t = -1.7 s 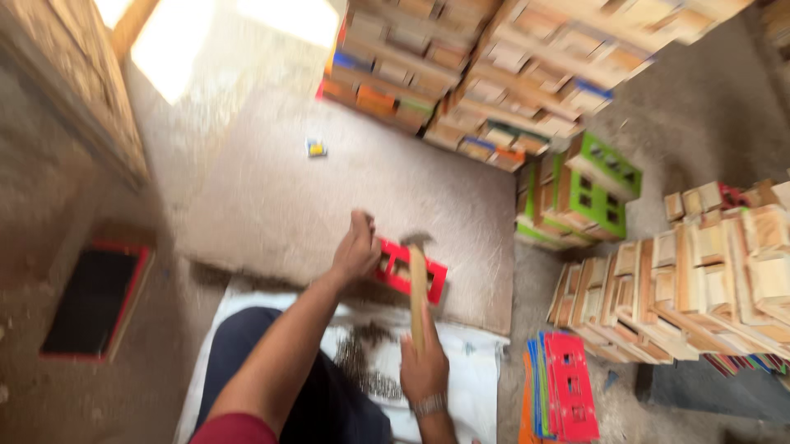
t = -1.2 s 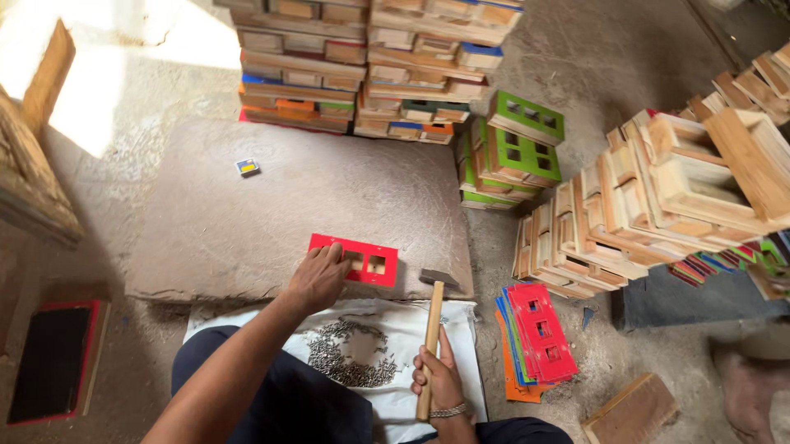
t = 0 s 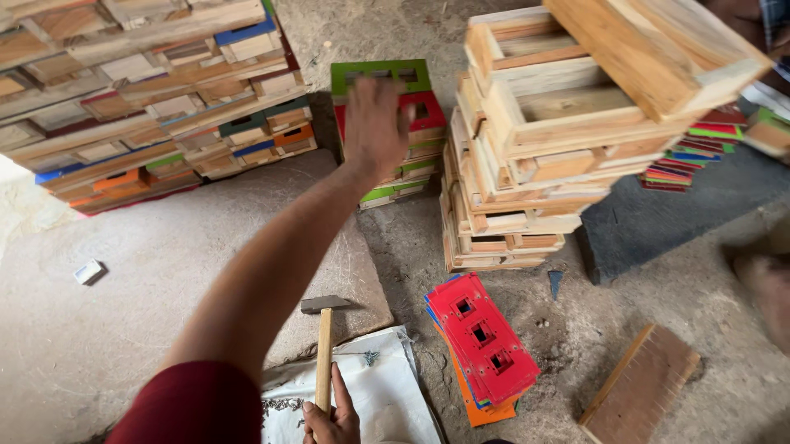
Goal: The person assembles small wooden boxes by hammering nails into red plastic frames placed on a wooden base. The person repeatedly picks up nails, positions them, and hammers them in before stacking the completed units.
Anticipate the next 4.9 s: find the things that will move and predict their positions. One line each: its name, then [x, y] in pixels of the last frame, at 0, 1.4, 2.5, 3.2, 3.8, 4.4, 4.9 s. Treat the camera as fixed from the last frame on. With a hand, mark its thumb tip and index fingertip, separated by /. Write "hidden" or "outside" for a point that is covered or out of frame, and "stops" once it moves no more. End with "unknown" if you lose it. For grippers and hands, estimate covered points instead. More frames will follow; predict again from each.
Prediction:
hammer with wooden handle: [323, 364] hidden hidden hidden [316, 366] [291, 388] [194, 422]
open wooden box: [654, 52] [196, 326] [262, 285] [284, 324] [244, 319] [234, 312] [250, 305]
left hand: [409, 111]/[403, 82] [216, 360]/[218, 355] [228, 308]/[216, 304] [257, 337]/[251, 331] [220, 314]/[218, 322] [198, 335]/[186, 307] [207, 354]/[194, 336]
right hand: [307, 407]/[334, 368] [220, 364]/[239, 327] [145, 342]/[165, 316] [217, 311]/[236, 305] [290, 382]/[299, 381] outside/[321, 430] outside

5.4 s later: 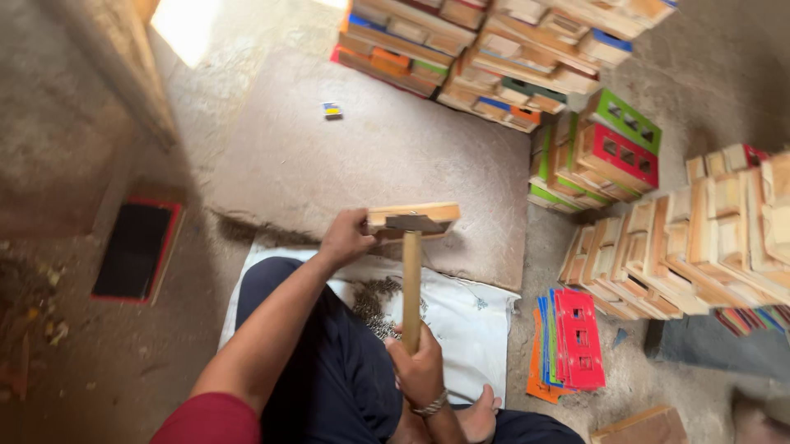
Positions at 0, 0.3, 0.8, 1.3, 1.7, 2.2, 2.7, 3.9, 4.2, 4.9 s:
hammer with wooden handle: [411, 281] [464, 304] [468, 302] [468, 302] [468, 302] [468, 302] [468, 302] [468, 302] [468, 302] [459, 310]
open wooden box: [413, 221] [402, 227] [385, 221] [389, 224] [402, 230] [399, 230] [401, 228] [404, 220] [403, 220] [397, 221]
red three-hole plastic plate: [580, 338] [580, 338] [580, 338] [579, 343] [545, 311] [405, 218] stops
left hand: [385, 236]/[379, 223] [375, 222]/[360, 220] [378, 237]/[381, 235] [378, 234]/[387, 235] [390, 243]/[398, 230] [361, 208]/[360, 205] [372, 220]/[361, 187] [376, 226]/[364, 216] [378, 228]/[365, 220] [365, 321]/[375, 323]
right hand: [389, 338]/[395, 330] [430, 335]/[436, 330] [471, 338]/[495, 327] [557, 366]/[574, 361] [524, 334]/[540, 323] [413, 247]/[416, 230] [414, 258]/[452, 218] [420, 251]/[466, 217] [417, 252]/[464, 218] [435, 344]/[450, 332]

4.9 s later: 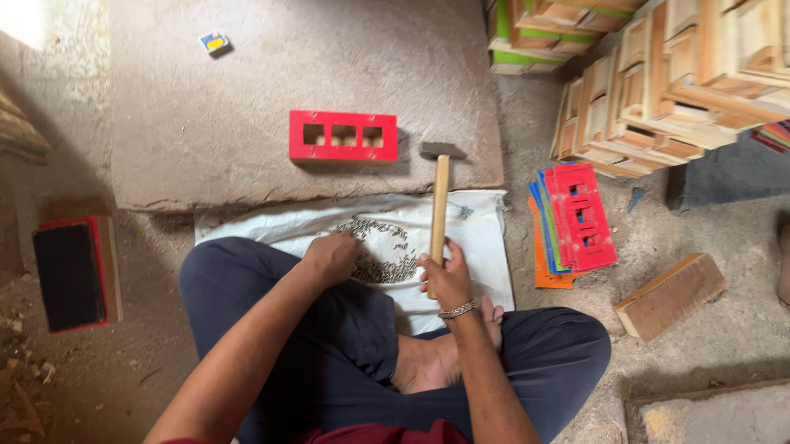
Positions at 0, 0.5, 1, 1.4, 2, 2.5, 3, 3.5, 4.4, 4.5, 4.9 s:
hammer with wooden handle: [439, 215] [435, 217] [435, 215] [434, 213] [433, 211] [438, 205] [438, 204] [413, 163] [403, 155] [406, 156] [570, 101]
left hand: [347, 257]/[360, 255] [358, 265]/[353, 259] [362, 261]/[359, 258] [367, 204]/[367, 199] [369, 110]/[369, 108] [367, 115]/[372, 109] [373, 115]/[373, 114] [369, 113]/[356, 86] [367, 112]/[347, 80] [365, 114]/[345, 79] [351, 109]/[340, 84]
right hand: [423, 257]/[439, 238] [419, 252]/[428, 241] [418, 249]/[420, 247] [417, 248]/[419, 247] [417, 246]/[418, 241] [439, 223]/[426, 214] [428, 225]/[439, 201] [409, 204]/[427, 169] [404, 199]/[417, 162] [403, 196]/[417, 159] [495, 142]/[538, 97]

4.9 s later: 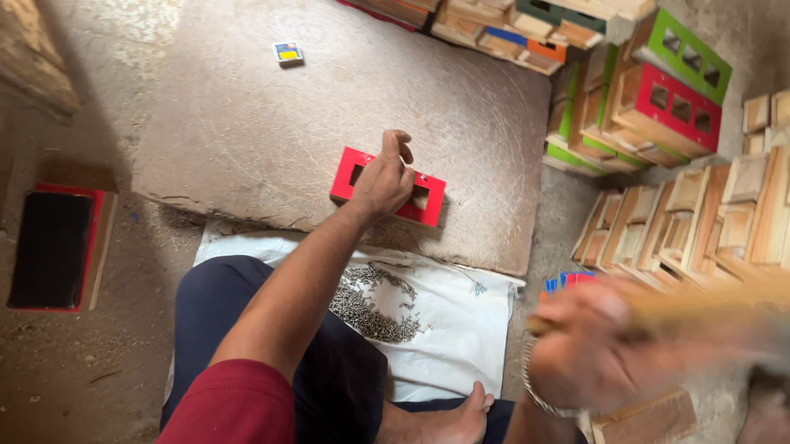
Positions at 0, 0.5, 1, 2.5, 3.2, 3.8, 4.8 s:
hammer with wooden handle: [691, 308] [505, 214] [443, 233] [477, 316] [477, 313] [478, 321] [476, 308]
open wooden box: [388, 192] [388, 192] [385, 191] [420, 198] stops
red three-hole plastic plate: [389, 187] [389, 186] [386, 186] [422, 193] stops
left hand: [407, 167]/[405, 139] [409, 166]/[405, 145] [409, 166]/[404, 146] [368, 330]/[386, 312] [383, 314]/[378, 309] [392, 218]/[394, 214] [398, 163]/[401, 163]
right hand: [582, 303]/[650, 281] [465, 273]/[502, 250] [431, 278]/[456, 240] [465, 332]/[485, 307] [463, 326]/[482, 300] [464, 337]/[482, 306] [452, 333]/[486, 309]

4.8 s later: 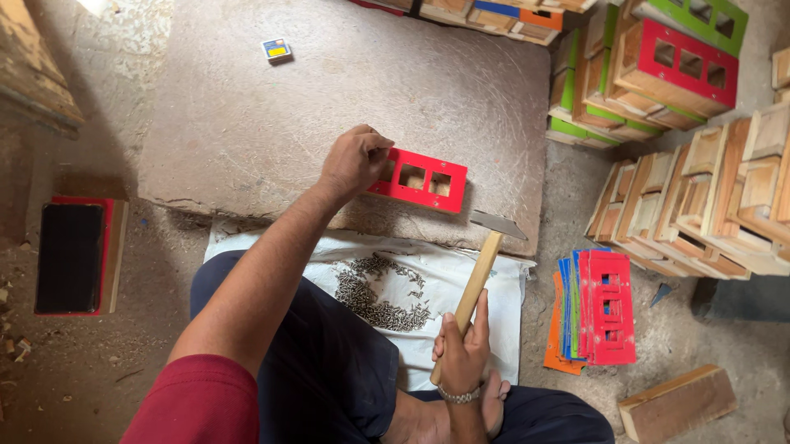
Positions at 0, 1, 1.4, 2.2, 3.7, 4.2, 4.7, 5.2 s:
hammer with wooden handle: [473, 290] [420, 199] [424, 193] [419, 200] [464, 285] [473, 300] stops
red three-hole plastic plate: [412, 178] [412, 178] [412, 178] [412, 178] [405, 180] [403, 177] [407, 184] [421, 209]
left hand: [385, 148]/[389, 148] [384, 150]/[370, 110] [381, 148]/[365, 106] [382, 148]/[361, 102] [395, 183]/[399, 128] [419, 254]/[397, 194] [397, 211]/[408, 166] [422, 222]/[412, 175]
right hand: [449, 315]/[483, 290] [412, 244]/[433, 202] [412, 242]/[436, 200] [411, 248]/[432, 207] [435, 313]/[475, 285] [449, 317]/[484, 295] stops

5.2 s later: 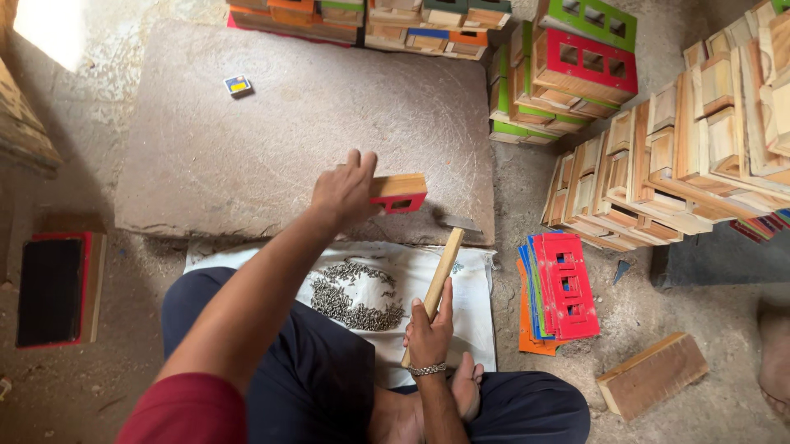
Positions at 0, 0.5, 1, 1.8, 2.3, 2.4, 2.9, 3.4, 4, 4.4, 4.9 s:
hammer with wooden handle: [437, 284] [417, 241] [396, 245] [434, 274] [422, 275] [425, 280] [426, 277] [426, 274] [426, 270] [425, 252] [411, 211]
open wooden box: [377, 192] [374, 186] [374, 187] [363, 186] [351, 190] stops
red three-hole plastic plate: [379, 205] [376, 199] [376, 201] [363, 181] [351, 184] stops
left hand: [380, 215]/[365, 173] [379, 205]/[366, 179] [379, 206]/[364, 181] [376, 176]/[372, 145] [353, 317]/[364, 307] [356, 326]/[356, 316] [367, 302]/[367, 292] [368, 166]/[376, 161] [378, 167]/[381, 164] [379, 168]/[381, 166] [375, 165]/[370, 136]
right hand: [415, 303]/[449, 279] [407, 287]/[427, 249] [391, 294]/[409, 254] [416, 293]/[443, 267] [402, 302]/[431, 268] [406, 301]/[437, 271] [407, 297]/[436, 269] [409, 294]/[435, 268] [409, 291]/[434, 266] [407, 288]/[437, 257] [403, 255]/[423, 218]

